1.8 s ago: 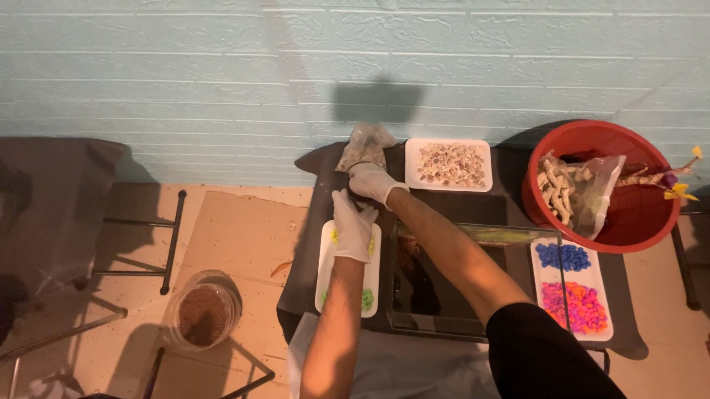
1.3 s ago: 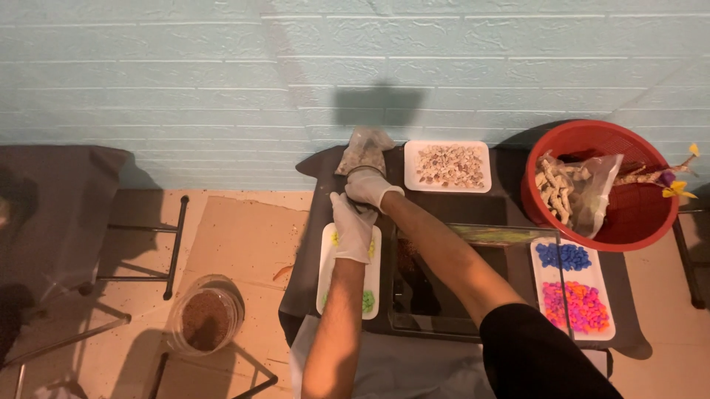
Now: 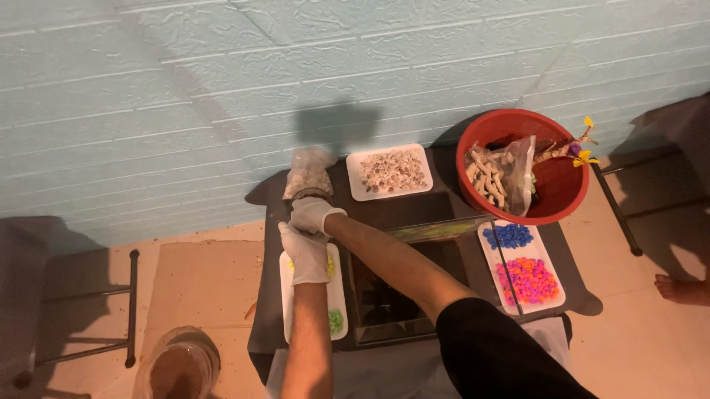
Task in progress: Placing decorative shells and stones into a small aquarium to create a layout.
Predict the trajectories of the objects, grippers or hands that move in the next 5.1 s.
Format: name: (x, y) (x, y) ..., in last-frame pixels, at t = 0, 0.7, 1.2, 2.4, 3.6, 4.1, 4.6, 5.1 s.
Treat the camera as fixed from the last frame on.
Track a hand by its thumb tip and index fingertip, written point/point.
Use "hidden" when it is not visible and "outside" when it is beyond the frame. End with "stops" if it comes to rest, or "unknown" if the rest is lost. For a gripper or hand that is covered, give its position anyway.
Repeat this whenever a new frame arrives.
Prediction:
handful of brown gravel: hidden hidden hidden (308, 206) (394, 285) (373, 268) (365, 263) (365, 263)
left hand: (280, 222)/(299, 211) (278, 220)/(295, 214) (284, 226)/(295, 217) (292, 234)/(297, 227) (337, 241)/(342, 227) (342, 252)/(341, 234) stops
right hand: (299, 203)/(305, 205) (303, 201)/(309, 204) (302, 203)/(308, 206) (299, 194)/(301, 203) (380, 261)/(387, 270) (366, 253)/(370, 265) (397, 264)/(392, 259) (379, 276)/(376, 274)

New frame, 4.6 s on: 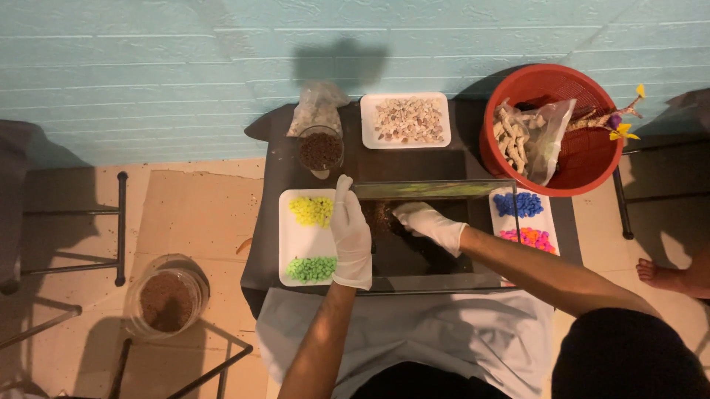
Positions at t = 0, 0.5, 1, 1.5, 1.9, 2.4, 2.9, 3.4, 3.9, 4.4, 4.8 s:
left hand: (348, 195)/(347, 176) (345, 199)/(344, 180) (343, 199)/(345, 180) (340, 193)/(345, 177) (316, 179)/(318, 170) (295, 152)/(301, 156) (280, 153)/(296, 157) (286, 160)/(303, 148) (277, 164)/(294, 160) (274, 159)/(296, 158) (272, 164)/(294, 165)
right hand: (400, 218)/(394, 213) (379, 228)/(375, 226) (366, 236)/(359, 237) (386, 218)/(376, 222) (400, 202)/(385, 206) (312, 144)/(305, 143) (307, 140)/(307, 139) (301, 154)/(307, 154) stops

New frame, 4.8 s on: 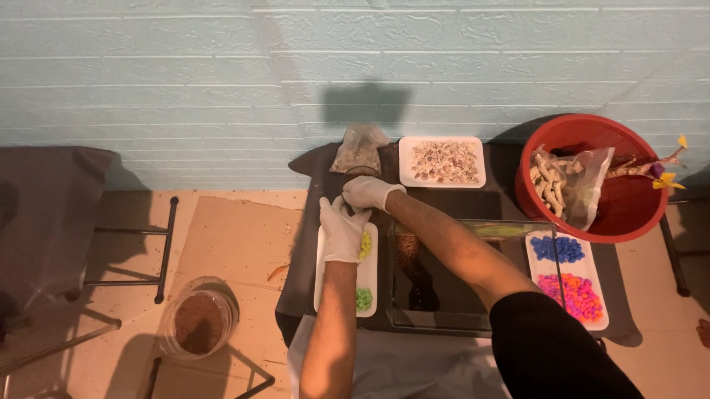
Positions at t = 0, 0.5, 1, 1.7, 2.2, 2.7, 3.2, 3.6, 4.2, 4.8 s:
handful of brown gravel: hidden hidden hidden (386, 188) (447, 267) (424, 255) (424, 257) (425, 253) hidden hidden
left hand: (319, 197)/(337, 199) (325, 201)/(343, 196) (334, 209)/(347, 208) (362, 186)/(367, 180) (385, 209)/(398, 197) (401, 216)/(402, 200) stops
right hand: (345, 190)/(351, 193) (342, 183)/(351, 187) (346, 171)/(351, 177) (366, 161)/(382, 173) (423, 241)/(433, 252) (410, 237)/(412, 248) (428, 255)/(421, 242) (446, 289)/(446, 288) (407, 261)/(407, 256) (400, 254)/(407, 259)

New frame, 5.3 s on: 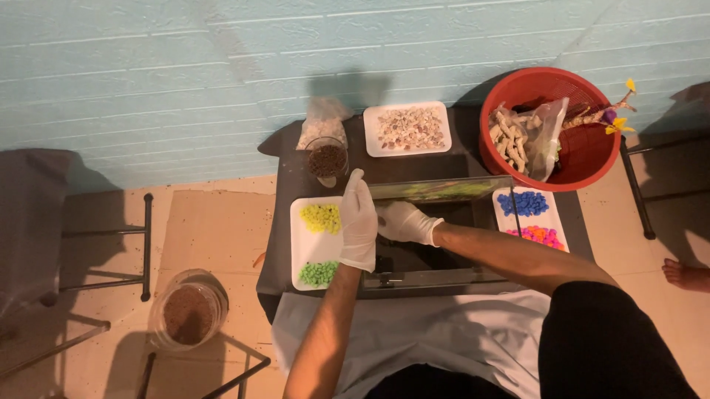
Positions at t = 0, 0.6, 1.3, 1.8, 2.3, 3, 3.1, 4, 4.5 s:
left hand: (358, 184)/(359, 170) (356, 183)/(357, 170) (355, 182)/(356, 170) (355, 183)/(356, 171) (355, 182)/(356, 170) (353, 183)/(355, 171) (351, 183)/(353, 172) (306, 174)/(307, 169) (293, 160)/(306, 173)
right hand: (370, 225)/(384, 226) (377, 222)/(380, 220) (380, 222)/(381, 219) (372, 222)/(371, 212) (375, 227)/(373, 219) (405, 169)/(406, 171) (410, 144)/(411, 149) (318, 141)/(313, 144) (315, 162)/(309, 167)

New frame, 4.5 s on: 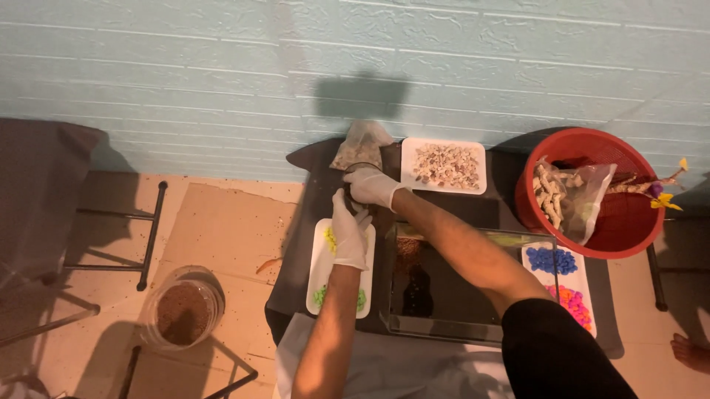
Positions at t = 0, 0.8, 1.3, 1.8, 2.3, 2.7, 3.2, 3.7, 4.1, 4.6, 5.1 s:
handful of brown gravel: hidden hidden hidden hidden (383, 175) (445, 242) (426, 278) (414, 263) (413, 259) hidden hidden
left hand: (339, 184)/(344, 195) (334, 191)/(339, 190) (337, 193)/(342, 191) (345, 212)/(344, 210) (355, 217)/(351, 216) (388, 222)/(382, 210) (407, 231)/(404, 214) (404, 224)/(393, 206) stops
right hand: (353, 185)/(344, 189) (341, 196)/(345, 198) (344, 198)/(357, 202) (352, 177)/(360, 184) (373, 158)/(376, 167) (421, 217)/(436, 232) (408, 268)/(416, 275) (402, 262)/(399, 264) (423, 261)/(413, 258) (427, 271)/(416, 262) (433, 267)/(427, 264)

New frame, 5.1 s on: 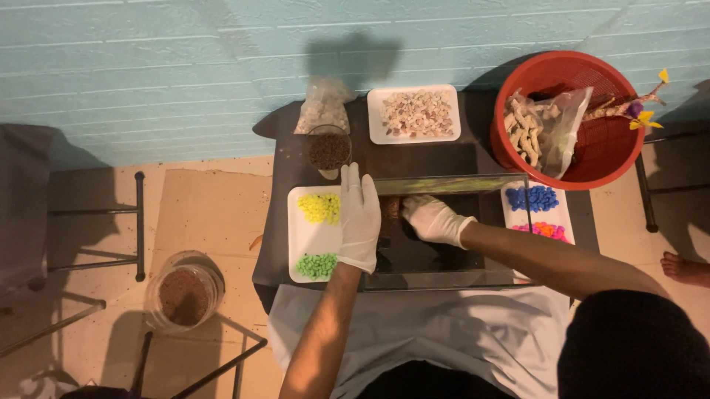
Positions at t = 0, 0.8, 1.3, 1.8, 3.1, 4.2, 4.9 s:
right hand: (411, 218)/(406, 215) (420, 210)/(421, 211) (409, 232)/(404, 231) (410, 249)/(400, 250) (398, 257)/(380, 255) (394, 226)/(372, 214) (392, 224)/(371, 214)

